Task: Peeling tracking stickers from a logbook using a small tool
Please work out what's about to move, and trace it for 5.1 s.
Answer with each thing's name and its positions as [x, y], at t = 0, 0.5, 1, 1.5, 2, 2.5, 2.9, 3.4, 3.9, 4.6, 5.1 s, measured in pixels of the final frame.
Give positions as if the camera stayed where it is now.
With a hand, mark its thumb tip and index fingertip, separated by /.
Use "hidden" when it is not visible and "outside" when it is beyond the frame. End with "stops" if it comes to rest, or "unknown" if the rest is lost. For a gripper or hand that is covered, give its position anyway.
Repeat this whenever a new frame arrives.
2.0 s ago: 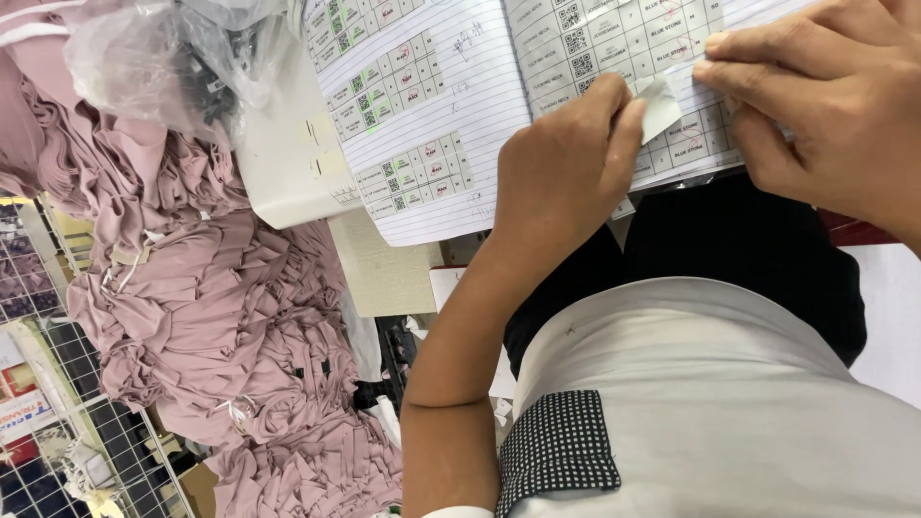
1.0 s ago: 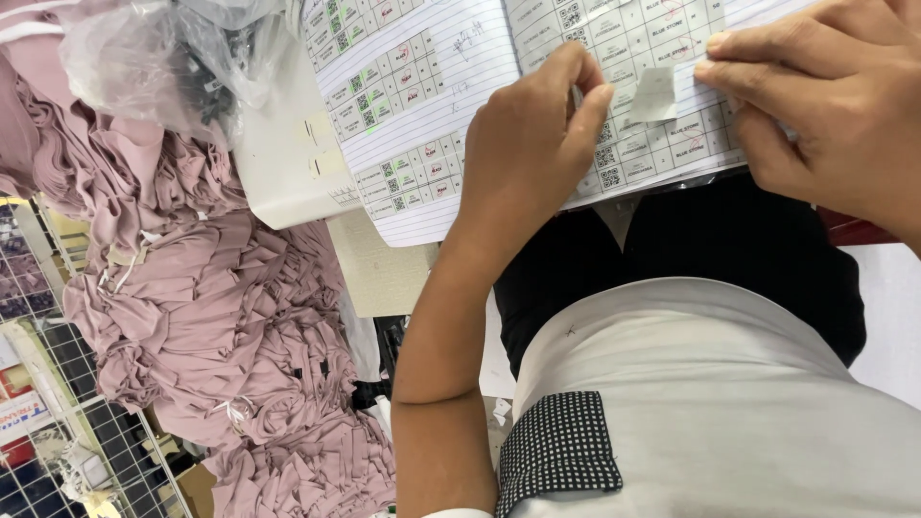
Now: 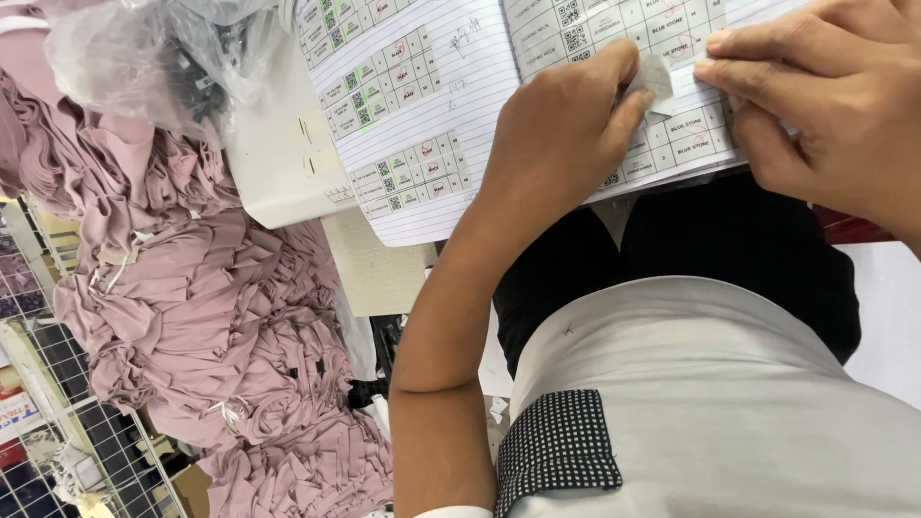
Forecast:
open lined logbook with QR stickers: [518, 83] [518, 83] [538, 108] [541, 104] [551, 90] [523, 89] stops
narrow printed label strip: hidden hidden hidden hidden hidden [442, 204] [532, 192] [615, 182] [625, 172] [629, 176] [635, 184]
taped white tracking sticker: [655, 85] [692, 103] [717, 67] [738, 37] [756, 10] [724, 34] [709, 46] [666, 101] [673, 79] [681, 112] [690, 93]
left hand: [641, 97]/[616, 101] [668, 165]/[687, 123] [579, 187]/[578, 160] [523, 163]/[504, 116] [580, 163]/[505, 83] [355, 150]/[441, 165] [597, 97]/[594, 61] [624, 83]/[636, 76] [637, 81]/[635, 89] [637, 90]/[635, 93] [648, 97]/[659, 79]
right hand: [755, 76]/[702, 71] [719, 75]/[704, 73] [671, 46]/[727, 51] [764, 31]/[783, 23] [753, 1]/outside [722, 28]/[743, 15] [718, 50]/[717, 50] [687, 112]/[683, 102] [711, 70]/[683, 56] [698, 126]/[686, 108] [708, 94]/[716, 83]

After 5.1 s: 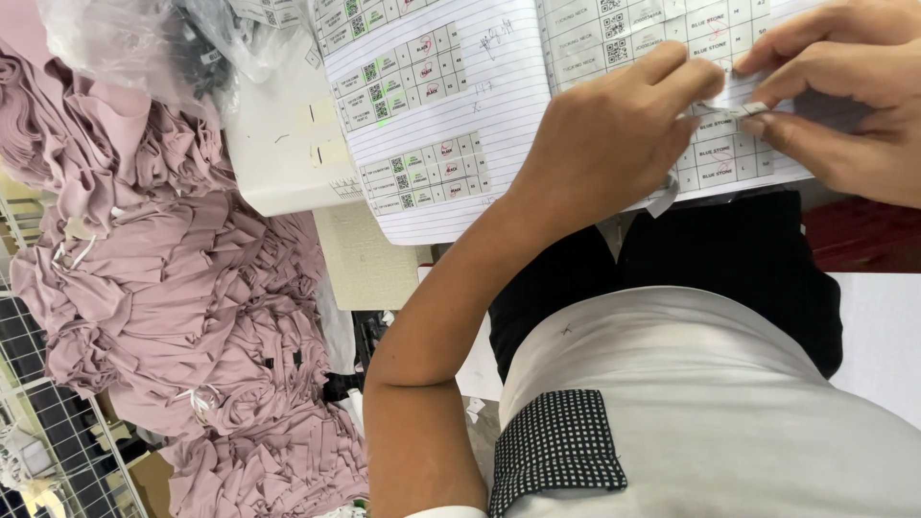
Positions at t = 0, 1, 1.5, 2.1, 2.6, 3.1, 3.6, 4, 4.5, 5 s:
narrow printed label strip: [662, 197] [689, 191] [666, 185] [677, 211] [686, 231] [667, 216] [647, 215] [647, 212] [645, 211] [639, 207]
taped white tracking sticker: [727, 109] [745, 115] [707, 129] [717, 114] [732, 94] [712, 97] stops
left hand: [683, 110]/[699, 93] [695, 110]/[750, 83] [684, 108]/[701, 123] [772, 168]/[681, 130] [680, 106]/[693, 137] [710, 121]/[683, 121] [697, 122]/[674, 128] [697, 118]/[674, 124] [696, 118]/[669, 122] [691, 118]/[665, 121]
right hand: [742, 113]/[751, 103] [773, 79]/[751, 81] [776, 81]/[741, 95] [781, 90]/[735, 104] [764, 83]/[740, 97] [775, 84]/[731, 99] [740, 115]/[722, 116] [745, 108]/[725, 117] stops

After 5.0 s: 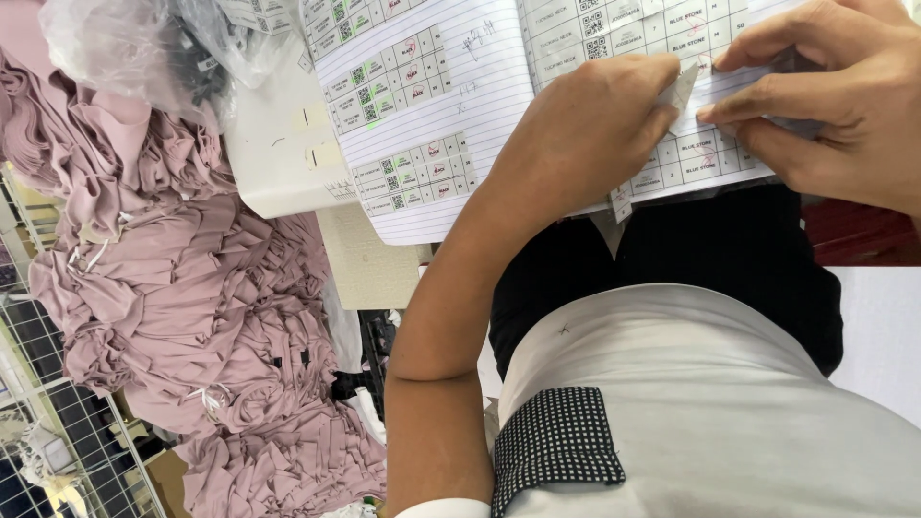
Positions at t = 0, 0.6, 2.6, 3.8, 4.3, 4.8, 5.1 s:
open lined logbook with QR stickers: [530, 83] [530, 83] [530, 83] [530, 83] [530, 83] [550, 115] [536, 129]
narrow printed label strip: [620, 203] [654, 194] hidden hidden hidden [565, 300] [509, 265]
taped white tracking sticker: [684, 89] [686, 83] [709, 108] [665, 81] [663, 84] [741, 79] [727, 100]
left hand: [669, 114]/[643, 118] [686, 106]/[654, 106] [696, 167]/[710, 119] [651, 151]/[672, 108] [659, 160]/[669, 115] [528, 227]/[556, 248] [453, 217]/[475, 260]

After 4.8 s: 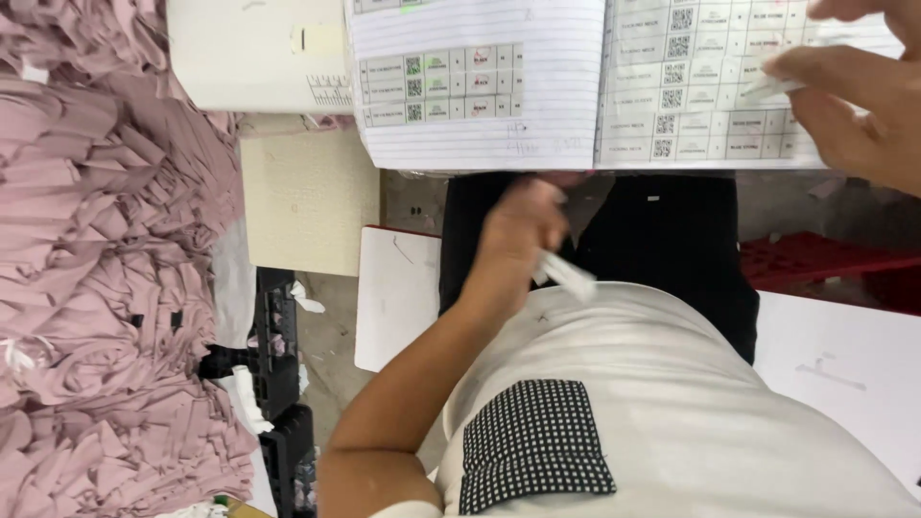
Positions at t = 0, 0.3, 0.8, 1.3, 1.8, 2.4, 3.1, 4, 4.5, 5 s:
open lined logbook with QR stickers: [603, 69] [610, 69] [600, 62] [610, 57] [596, 50] [575, 49] [567, 59] [579, 61] [589, 58] [593, 60]
narrow printed label strip: [566, 273] [535, 217] [529, 236] [558, 167] [566, 156] [559, 155] [500, 193] [542, 127] [542, 138] [539, 143]
left hand: [544, 188]/[565, 217] [484, 150]/[495, 205] [532, 170]/[533, 178] [603, 124]/[601, 51] [597, 101]/[588, 25] [592, 92]/[582, 15] [562, 97]/[571, 53] [583, 74]/[616, 58] [584, 82]/[599, 51] [583, 80]/[597, 53]
right hand: [810, 80]/[783, 62] [796, 91]/[775, 79] [734, 99]/[735, 69] [738, 93]/[738, 79] [626, 74]/[622, 39] [611, 92]/[634, 41] [630, 70]/[642, 53] [646, 98]/[615, 94] [654, 128]/[645, 115] [672, 156]/[687, 116]

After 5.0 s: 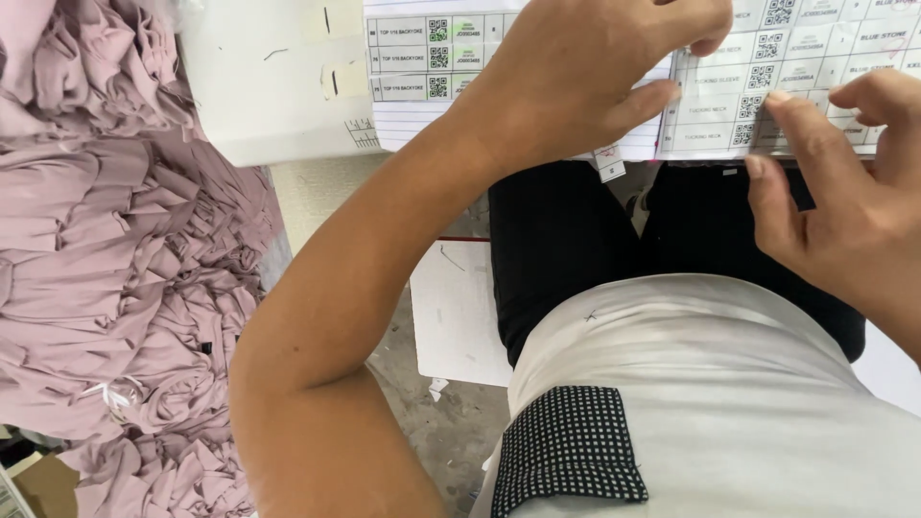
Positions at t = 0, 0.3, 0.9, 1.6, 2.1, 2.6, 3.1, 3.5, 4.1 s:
narrow printed label strip: [609, 161] [606, 166] hidden hidden hidden hidden hidden hidden [714, 173]
left hand: [656, 80]/[678, 54] [657, 88]/[679, 53] [732, 83]/[757, 49] [800, 80]/[775, 87] [797, 75]/[771, 89] [794, 70]/[768, 90] [809, 67]/[789, 84] [825, 71]/[793, 91] [793, 52]/[802, 71]
right hand: [766, 148]/[786, 99] [746, 159]/[788, 97] [713, 178]/[788, 83] [752, 173]/[803, 100] [764, 166]/[809, 88] [767, 163]/[811, 93] [773, 167]/[812, 85] [780, 151]/[827, 79] [786, 148]/[827, 80]

